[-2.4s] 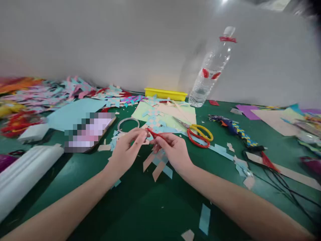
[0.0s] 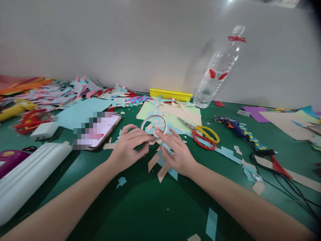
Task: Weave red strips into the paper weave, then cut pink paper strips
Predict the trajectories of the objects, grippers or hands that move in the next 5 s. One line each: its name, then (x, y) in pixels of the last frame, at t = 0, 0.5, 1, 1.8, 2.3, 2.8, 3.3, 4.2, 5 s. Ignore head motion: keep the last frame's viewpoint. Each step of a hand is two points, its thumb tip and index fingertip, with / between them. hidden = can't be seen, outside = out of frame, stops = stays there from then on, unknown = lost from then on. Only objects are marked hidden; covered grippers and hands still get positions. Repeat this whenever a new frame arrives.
thin white tape roll: (153, 127) (143, 128) (144, 130) (143, 128) (147, 131) (150, 134) (152, 135) (150, 137) (148, 136)
left hand: (148, 141)/(155, 140) (148, 140)/(151, 136) (148, 141)/(151, 139) (148, 140)/(151, 137) (150, 142)/(153, 139) (154, 148)/(156, 148) (155, 149)/(157, 150) (155, 150)/(154, 152) (155, 150)/(153, 151)
right hand: (165, 148)/(156, 131) (165, 149)/(161, 139) (161, 156)/(155, 149) (165, 151)/(158, 139) (164, 150)/(158, 141) (162, 150)/(159, 152) (160, 150)/(160, 151) (162, 150)/(162, 154) (163, 148)/(161, 150)

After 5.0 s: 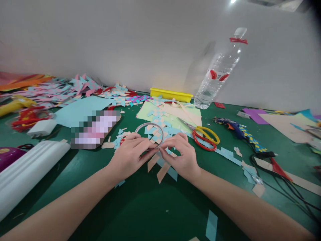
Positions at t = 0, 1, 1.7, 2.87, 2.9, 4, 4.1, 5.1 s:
red thread tassel: (123, 141) (123, 141) (123, 141) (135, 141) (136, 141) (154, 160) stops
thin white tape roll: (149, 135) (149, 139) (132, 119) (132, 126) stops
left hand: (155, 150)/(154, 151) (152, 150)/(151, 156) (138, 128)/(139, 128) (145, 139)/(144, 141) (145, 138)/(145, 140) (158, 146)/(162, 144) stops
right hand: (163, 148)/(161, 150) (159, 150)/(160, 154) (158, 156)/(159, 161) (164, 144)/(162, 143) (164, 144)/(162, 144) (165, 145)/(163, 145) (165, 145)/(163, 145) (162, 146)/(168, 143)

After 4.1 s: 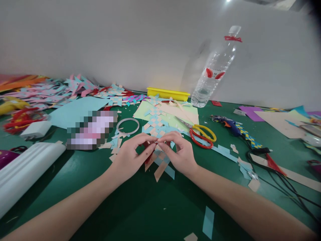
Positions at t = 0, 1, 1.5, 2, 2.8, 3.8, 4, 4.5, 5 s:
red thread tassel: (149, 158) (149, 157) (149, 157) (150, 156) (147, 157) (146, 168) (141, 164) (149, 150) (142, 155)
left hand: (154, 145)/(158, 143) (153, 146)/(158, 145) (154, 143)/(159, 145) (155, 141)/(156, 147) (154, 142)/(155, 149) (155, 153)/(150, 153) (154, 147)/(149, 149) (152, 141)/(153, 148) (153, 145)/(151, 151)
right hand: (161, 144)/(159, 143) (159, 145)/(165, 141) (158, 144)/(163, 141) (157, 145)/(164, 144) (156, 147)/(161, 140) (154, 157)/(157, 141) (154, 155)/(150, 147) (156, 151)/(155, 148) (158, 146)/(157, 147)

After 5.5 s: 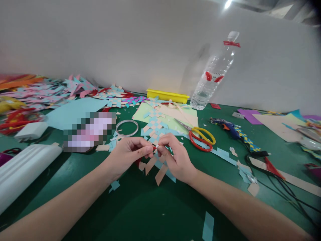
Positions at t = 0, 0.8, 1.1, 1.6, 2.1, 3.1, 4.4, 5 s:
red thread tassel: (142, 157) (139, 156) (139, 155) (143, 159) (144, 156) (153, 159) (154, 162) (154, 164)
left hand: (153, 147)/(151, 155) (149, 144)/(147, 153) (150, 143)/(147, 152) (153, 148)/(155, 147) (151, 145)/(153, 141) (153, 145)/(154, 141) (153, 149)/(153, 149) (154, 151)/(155, 150)
right hand: (161, 147)/(158, 152) (163, 143)/(160, 147) (159, 147)/(158, 147) (157, 148)/(157, 151) (157, 150)/(155, 148) (159, 149)/(156, 150) (157, 151)/(155, 152) (157, 152)/(155, 154)

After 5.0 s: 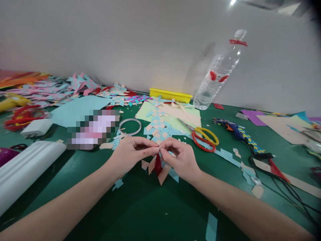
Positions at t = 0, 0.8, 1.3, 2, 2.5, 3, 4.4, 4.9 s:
red thread tassel: (158, 163) (158, 165) (159, 166) (157, 168) (156, 168) (156, 168) (153, 171) (155, 173)
left hand: (158, 150)/(159, 149) (159, 152)/(158, 151) (159, 152)/(158, 151) (159, 152)/(157, 152) (160, 153)/(157, 152) (160, 153)/(158, 152) (157, 155)/(155, 153) (158, 157)/(156, 155)
right hand: (161, 152)/(160, 154) (162, 153)/(162, 156) (162, 154)/(161, 155) (161, 155)/(160, 155) (161, 156)/(161, 157) (161, 156)/(159, 157) stops

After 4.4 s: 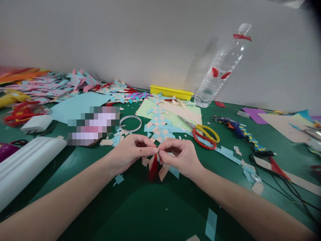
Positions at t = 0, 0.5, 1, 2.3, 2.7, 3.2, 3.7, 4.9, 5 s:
red thread tassel: (154, 167) (156, 169) (156, 170) (153, 167) (153, 168) (153, 168) (155, 167) (167, 160) (166, 160)
left hand: (158, 151)/(155, 150) (158, 153)/(156, 151) (158, 152)/(157, 150) (160, 151)/(158, 150) (158, 151)/(157, 150) (157, 150)/(155, 149) (159, 150)/(157, 149) (160, 142)/(160, 141) (159, 143)/(160, 142)
right hand: (160, 155)/(158, 154) (160, 155)/(160, 155) (160, 155)/(159, 155) (160, 153)/(159, 153) (159, 153)/(159, 153) (158, 153)/(156, 153) (160, 153)/(159, 154) (162, 147)/(159, 143) (162, 147)/(159, 143)

